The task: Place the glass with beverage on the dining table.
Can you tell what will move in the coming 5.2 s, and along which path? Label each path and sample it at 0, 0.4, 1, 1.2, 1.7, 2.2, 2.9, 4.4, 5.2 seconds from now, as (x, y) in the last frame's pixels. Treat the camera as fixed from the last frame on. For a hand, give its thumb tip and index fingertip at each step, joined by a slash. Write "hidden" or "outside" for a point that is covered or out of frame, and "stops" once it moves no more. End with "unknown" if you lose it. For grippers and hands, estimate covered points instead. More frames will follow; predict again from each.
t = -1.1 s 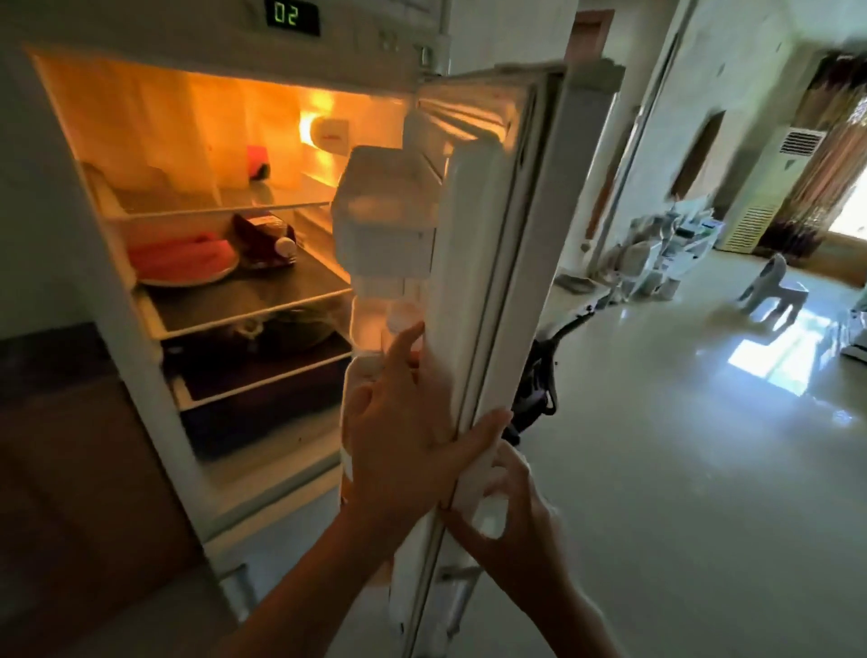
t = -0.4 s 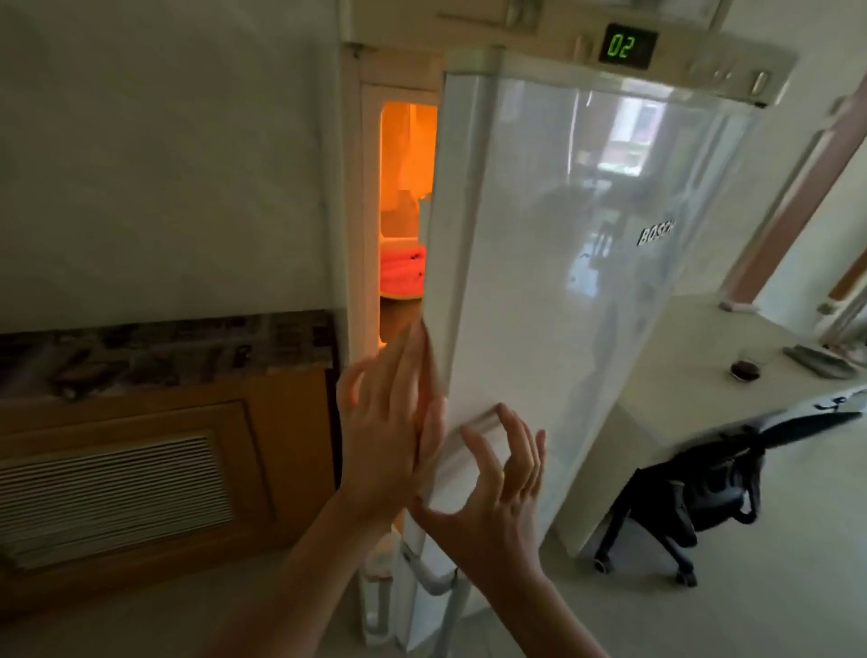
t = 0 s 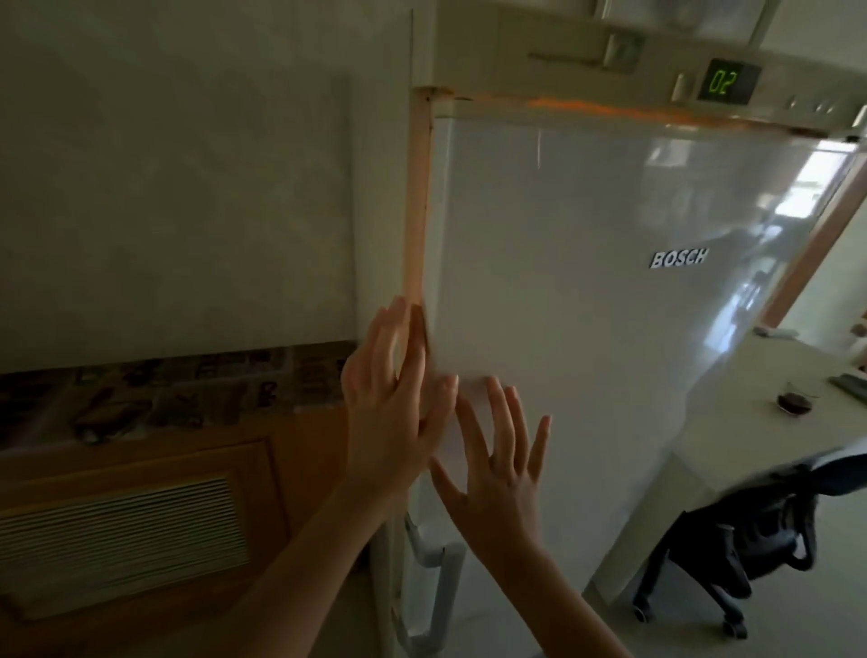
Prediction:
white refrigerator door: (576, 353) (565, 335) (482, 345) stops
small glass of dark beverage: (795, 399) (795, 399) (795, 399) (795, 399) (795, 399) (795, 399) (795, 399) (796, 402) outside
left hand: (449, 370)/(415, 313) (432, 344)/(400, 291) (659, 451)/(644, 385) (799, 524)/(765, 450) outside outside outside (837, 401)/(809, 408) outside
right hand: (426, 459)/(466, 388) (428, 438)/(451, 367) (749, 514)/(764, 472) outside outside outside outside (814, 406)/(782, 387) outside

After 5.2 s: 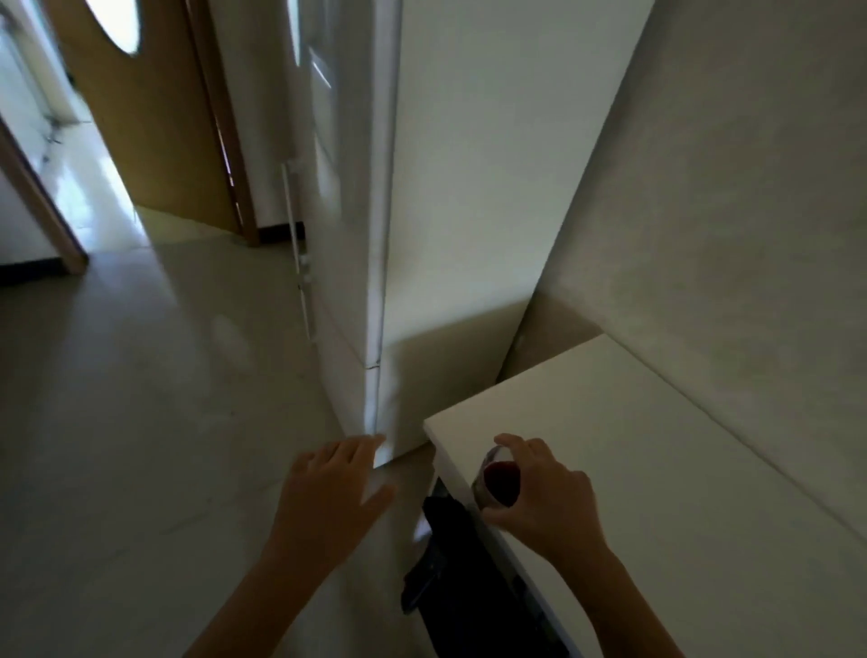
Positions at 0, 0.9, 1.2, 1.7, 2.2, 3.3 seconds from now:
small glass of dark beverage: (499, 479) outside outside outside outside outside
left hand: (393, 485)/(379, 452) outside outside outside outside outside
right hand: (477, 512)/(494, 439) outside outside outside outside outside

